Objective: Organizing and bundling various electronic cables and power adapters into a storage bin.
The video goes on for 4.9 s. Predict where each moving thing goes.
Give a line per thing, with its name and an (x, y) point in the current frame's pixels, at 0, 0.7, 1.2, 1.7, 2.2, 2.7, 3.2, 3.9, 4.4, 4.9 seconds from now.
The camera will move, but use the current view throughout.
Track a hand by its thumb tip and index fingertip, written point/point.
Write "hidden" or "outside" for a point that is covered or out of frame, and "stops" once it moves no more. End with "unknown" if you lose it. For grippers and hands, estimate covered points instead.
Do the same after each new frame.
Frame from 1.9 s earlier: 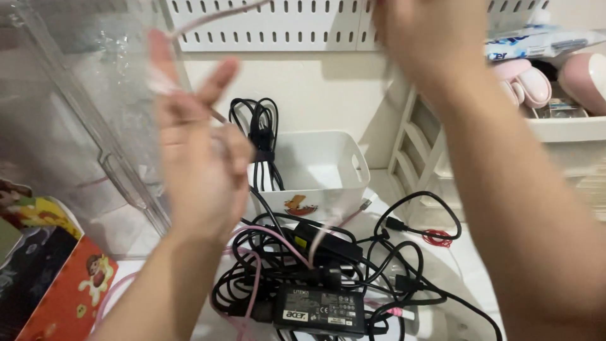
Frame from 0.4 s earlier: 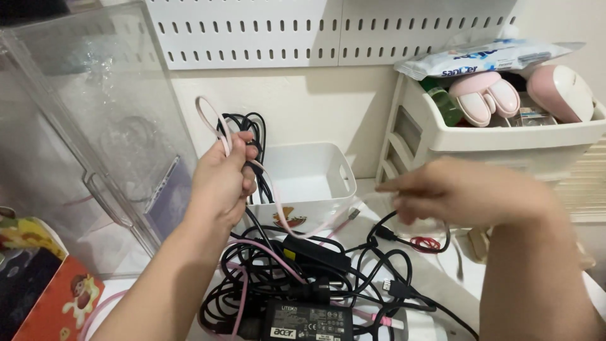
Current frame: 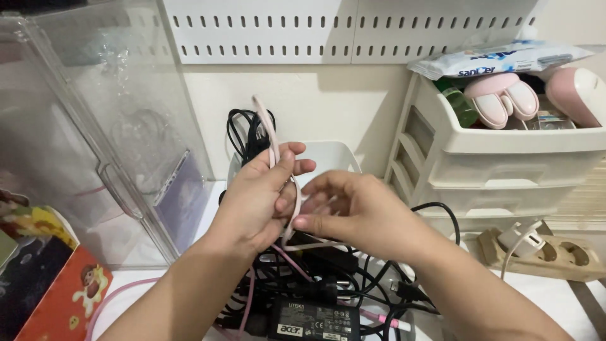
pale pink flat USB cable with strap: (282, 175) (263, 162) (292, 183) (262, 166) (257, 164) (308, 187) (311, 173) (286, 169) (266, 151) (310, 190)
left hand: (284, 150)/(299, 152) (243, 138)/(265, 158) (272, 141)/(317, 174) (238, 123)/(279, 98) (255, 151)/(240, 93) (319, 201)/(342, 172) (303, 196)/(309, 187) (275, 189)/(266, 209) (233, 167)/(222, 194) (280, 154)/(264, 189)
right hand: (305, 223)/(306, 196) (391, 198)/(398, 192) (327, 175)/(317, 162) (294, 216)/(279, 231) (307, 220)/(297, 233) (358, 223)/(328, 205) (372, 199)/(351, 203) (471, 179)/(433, 145) (455, 167)/(441, 173) (334, 195)/(324, 152)

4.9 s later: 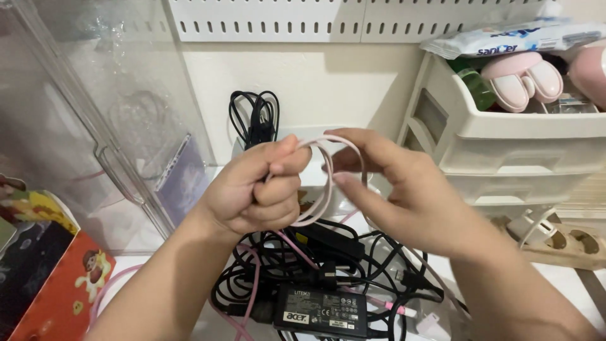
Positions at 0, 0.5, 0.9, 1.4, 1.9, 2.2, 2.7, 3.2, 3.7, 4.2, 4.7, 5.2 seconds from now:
pale pink flat USB cable with strap: (317, 175) (301, 165) (250, 136) (251, 123) (255, 125) (258, 127) (231, 118) (229, 109) (236, 133) (278, 149) (360, 202) (294, 164)
left hand: (285, 137)/(268, 174) (273, 117)/(310, 132) (212, 93)/(257, 96) (198, 87)/(238, 95) (203, 84)/(238, 89) (217, 89)/(250, 97) (184, 83)/(221, 81) (172, 76)/(195, 74) (191, 94)/(221, 86) (304, 161)/(304, 142) (367, 233)/(370, 232) (271, 144)/(322, 167)
right hand: (342, 181)/(332, 136) (318, 194)/(308, 174) (316, 215)/(300, 192) (325, 181)/(316, 193) (323, 172)/(324, 177) (317, 175)/(319, 180) (298, 203)/(293, 197) (339, 169)/(335, 154) (309, 196)/(301, 212) (349, 195)/(330, 186) (415, 110)/(368, 97) (325, 179)/(329, 181)

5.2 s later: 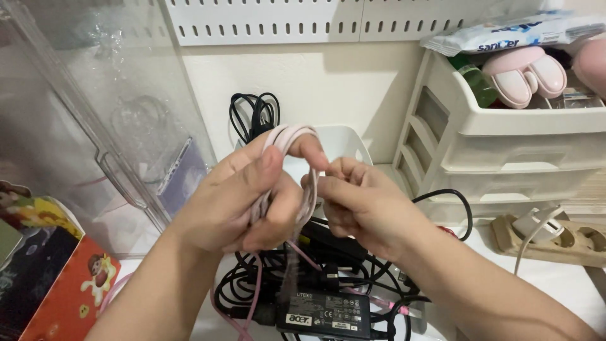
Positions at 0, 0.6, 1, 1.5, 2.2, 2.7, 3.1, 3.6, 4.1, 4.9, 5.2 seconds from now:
pale pink flat USB cable with strap: (292, 166) (269, 140) (261, 146) (279, 166) (320, 168) (319, 163) (314, 158) (301, 164) (308, 170) (313, 164) (309, 157)
left hand: (266, 146)/(319, 168) (225, 93)/(271, 88) (235, 97)/(270, 85) (256, 110)/(287, 103) (323, 155)/(350, 157) (315, 155)/(352, 159) (326, 151)/(353, 152) (297, 132)/(335, 140) (303, 134)/(344, 147) (300, 133)/(327, 155) (295, 128)/(321, 145)
right hand: (324, 179)/(328, 182) (302, 212)/(287, 190) (306, 222)/(295, 201) (306, 240)/(301, 224) (330, 205)/(327, 202) (340, 174)/(333, 169) (337, 163)/(342, 160) (329, 180)/(323, 169) (332, 168)/(356, 138) (350, 144)/(329, 131) (357, 140)/(334, 140)

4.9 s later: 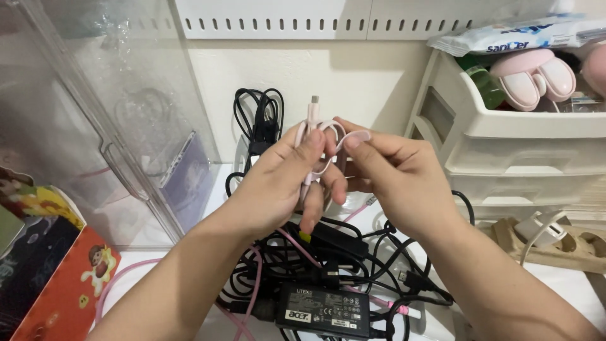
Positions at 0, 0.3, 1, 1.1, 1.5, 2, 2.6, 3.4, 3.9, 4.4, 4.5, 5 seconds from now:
pale pink flat USB cable with strap: (319, 159) (316, 151) (321, 194) (322, 199) (334, 182) (328, 165) (348, 149) (348, 151) (358, 142) (348, 148) (345, 147) (344, 143)
left hand: (308, 127)/(334, 150) (303, 122)/(328, 140) (297, 139)/(299, 180) (304, 146)/(310, 188) (331, 154)/(346, 186) (304, 147)/(344, 162) (335, 156)/(347, 140) (330, 156)/(330, 143) (341, 164)/(343, 160) (338, 165)/(337, 153) (335, 164)/(333, 152) (336, 170)/(338, 157)
right hand: (357, 139)/(336, 126) (364, 136)/(340, 136) (337, 182)/(314, 175) (338, 189)/(321, 183) (342, 169)/(331, 159) (320, 175)/(314, 161) (341, 151)/(331, 155) (344, 148)/(332, 149) (357, 141)/(342, 152) (357, 158)/(335, 132) (354, 156)/(334, 132) (359, 143)/(332, 126)

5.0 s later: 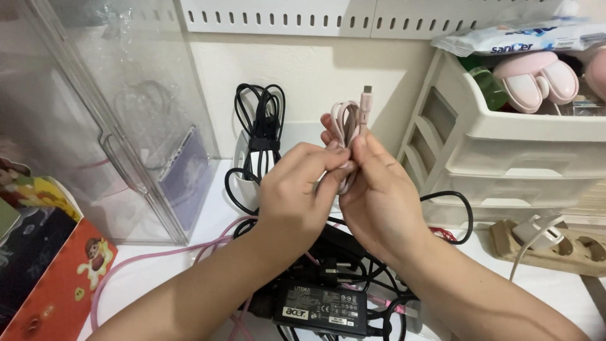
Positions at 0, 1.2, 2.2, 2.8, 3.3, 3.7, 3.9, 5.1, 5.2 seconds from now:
pale pink flat USB cable with strap: (348, 140) (339, 149) (349, 154) (347, 152) (352, 152) (352, 155) (350, 161) (354, 161) (355, 156)
left hand: (340, 167)/(342, 153) (324, 151)/(324, 144) (330, 158)/(333, 146) (329, 153)/(330, 142) (330, 153)/(336, 146) (327, 150)/(336, 149) (326, 161)/(329, 153) (328, 148)/(332, 153) (328, 152)/(331, 153)
right hand: (363, 140)/(337, 122) (338, 154)/(331, 137) (344, 161)/(338, 144) (338, 158)/(335, 119) (342, 151)/(341, 114) (340, 157)/(343, 128) (343, 162)/(343, 135) (351, 160)/(351, 137) (353, 155)/(354, 131)

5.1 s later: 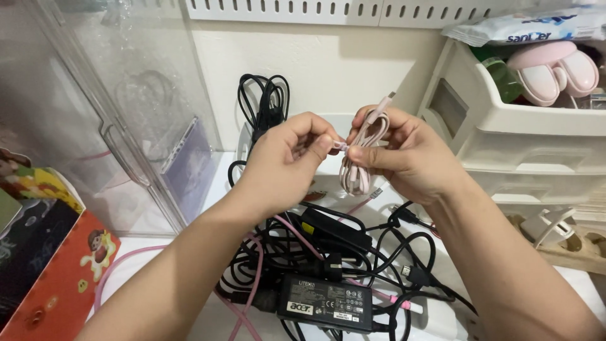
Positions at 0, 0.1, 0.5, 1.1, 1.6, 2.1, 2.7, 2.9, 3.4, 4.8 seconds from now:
pale pink flat USB cable with strap: (363, 150) (364, 145) (367, 135) (339, 125) (332, 133) (325, 130) (315, 155) (314, 157) (313, 170) hidden
bundled black power cable with adapter: (266, 117) (266, 117) (266, 117) (266, 117) (266, 117) (266, 117) (266, 117) (266, 117) (243, 139) (289, 153)
left hand: (334, 138)/(338, 143) (333, 142)/(337, 144) (340, 142)/(345, 132) (325, 142)/(330, 116) (319, 148)/(325, 129) (288, 111)/(299, 118) (268, 97)/(271, 100) (265, 100)/(268, 106) (255, 92)/(258, 92) (244, 161)/(231, 153)
right hand: (357, 151)/(358, 126) (359, 146)/(361, 121) (361, 140)/(363, 108) (370, 123)/(359, 114) (369, 123)/(357, 129) (360, 125)/(350, 127) (330, 138)/(333, 140) (330, 154)/(332, 153) (274, 135)/(247, 131) (340, 163)/(325, 136)

